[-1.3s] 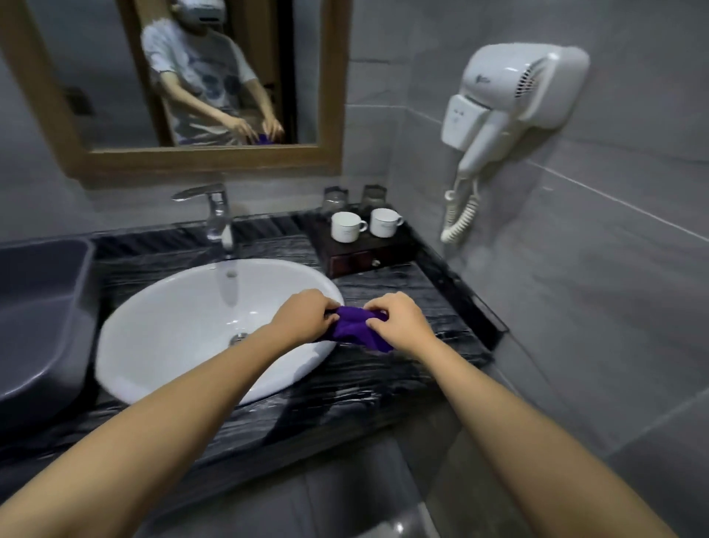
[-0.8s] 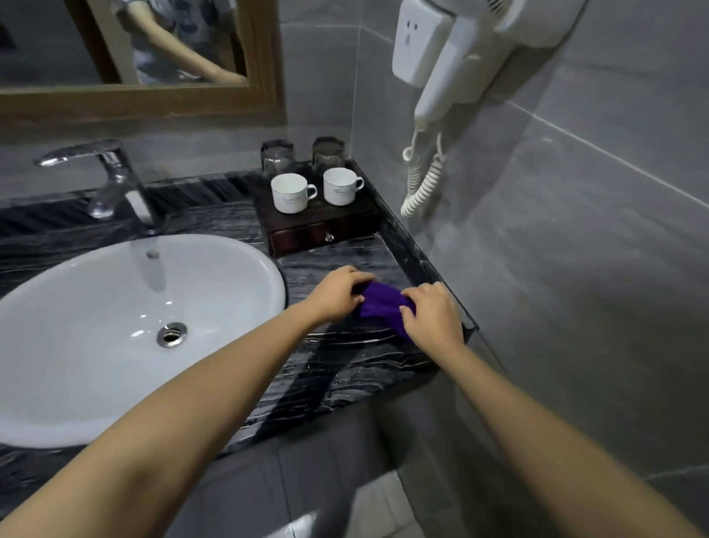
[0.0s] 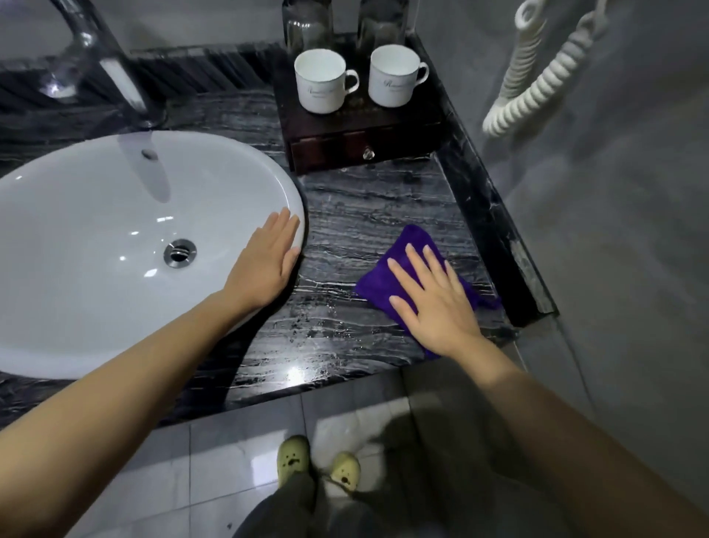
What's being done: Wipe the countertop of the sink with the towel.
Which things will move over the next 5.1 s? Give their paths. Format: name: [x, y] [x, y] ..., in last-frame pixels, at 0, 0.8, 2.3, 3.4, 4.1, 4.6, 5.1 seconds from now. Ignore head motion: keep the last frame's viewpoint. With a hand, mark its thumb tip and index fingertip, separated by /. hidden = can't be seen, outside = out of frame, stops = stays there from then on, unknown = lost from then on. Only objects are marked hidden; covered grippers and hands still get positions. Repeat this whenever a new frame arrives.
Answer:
purple towel: [412, 284] [362, 204] [384, 283] [321, 319] [319, 291] [416, 304] [327, 317]
left hand: [295, 247]/[291, 215] [295, 247]/[294, 214] [263, 296]/[254, 260] [219, 327]/[219, 289] stops
right hand: [394, 295]/[394, 258] [352, 210]/[341, 185] [376, 289]/[360, 261] [286, 329]/[311, 275] [287, 305]/[306, 263] [393, 315]/[404, 274] [288, 325]/[320, 283]

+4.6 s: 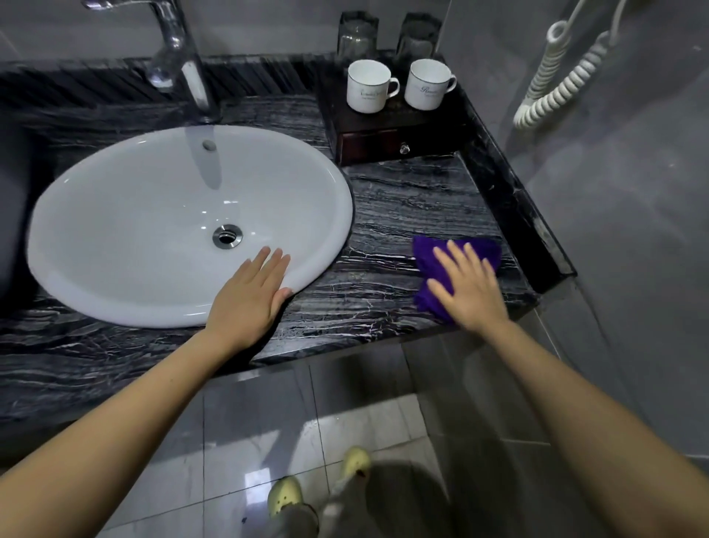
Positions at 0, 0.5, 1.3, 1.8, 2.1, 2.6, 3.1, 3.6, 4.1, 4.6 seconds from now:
purple towel: [452, 274] [377, 282] [297, 320] [340, 287] [304, 310] [247, 339] [83, 351] [47, 373] [58, 374] outside
left hand: [287, 287]/[281, 257] [291, 283]/[281, 258] [217, 310]/[201, 278] [160, 312]/[153, 280] [129, 316]/[132, 284] [132, 317]/[136, 284] [24, 341]/[36, 303] [13, 390]/[17, 345] [8, 381]/[6, 353] outside
right hand: [432, 284]/[440, 250] [345, 288]/[370, 255] [267, 363]/[286, 316] [316, 302]/[327, 258] [298, 339]/[295, 301] [217, 364]/[237, 329] [45, 390]/[55, 331] [63, 399]/[61, 345] [53, 370]/[77, 328] outside

